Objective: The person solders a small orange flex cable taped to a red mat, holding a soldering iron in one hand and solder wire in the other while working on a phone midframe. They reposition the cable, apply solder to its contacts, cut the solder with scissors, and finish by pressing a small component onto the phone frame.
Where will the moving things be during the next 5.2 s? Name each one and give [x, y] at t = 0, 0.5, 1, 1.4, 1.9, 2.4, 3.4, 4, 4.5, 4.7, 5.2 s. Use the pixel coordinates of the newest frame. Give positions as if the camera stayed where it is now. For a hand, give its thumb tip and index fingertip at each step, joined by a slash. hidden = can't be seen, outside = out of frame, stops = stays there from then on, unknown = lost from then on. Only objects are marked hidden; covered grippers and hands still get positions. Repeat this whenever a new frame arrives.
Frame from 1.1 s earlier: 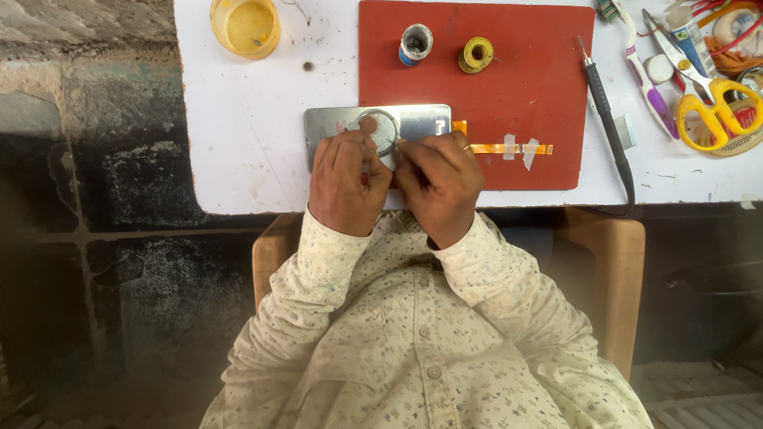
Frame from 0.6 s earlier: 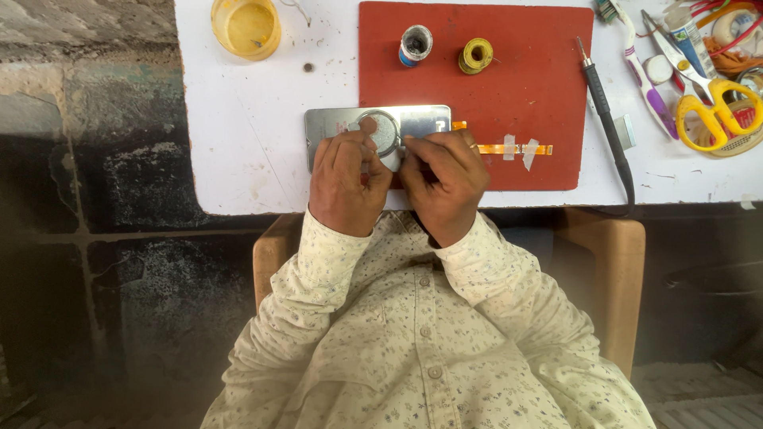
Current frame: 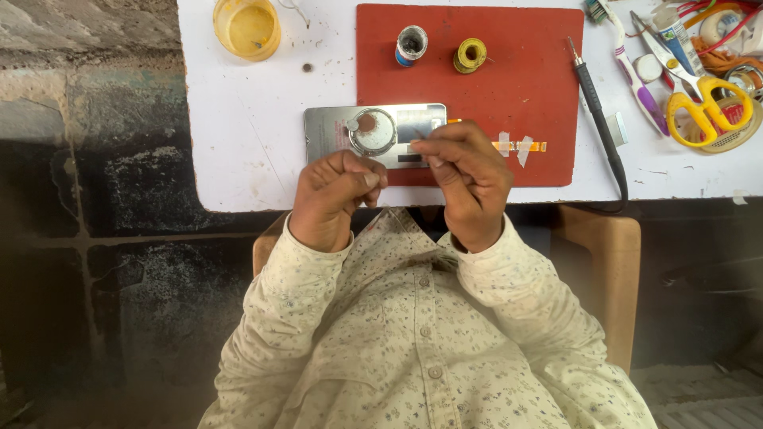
small thin metal blade: [409, 149] [411, 177] [430, 205] [434, 187] [436, 177] [425, 174] stops
left hand: [370, 178]/[364, 181] [395, 190]/[396, 193] [430, 223]/[427, 205] [410, 204]/[407, 198] [402, 184]/[399, 184] stops
right hand: [431, 155]/[420, 147] [419, 192]/[416, 181] [443, 214]/[439, 214] [443, 199]/[438, 191] [442, 183]/[445, 169] [431, 182]/[431, 172] stops

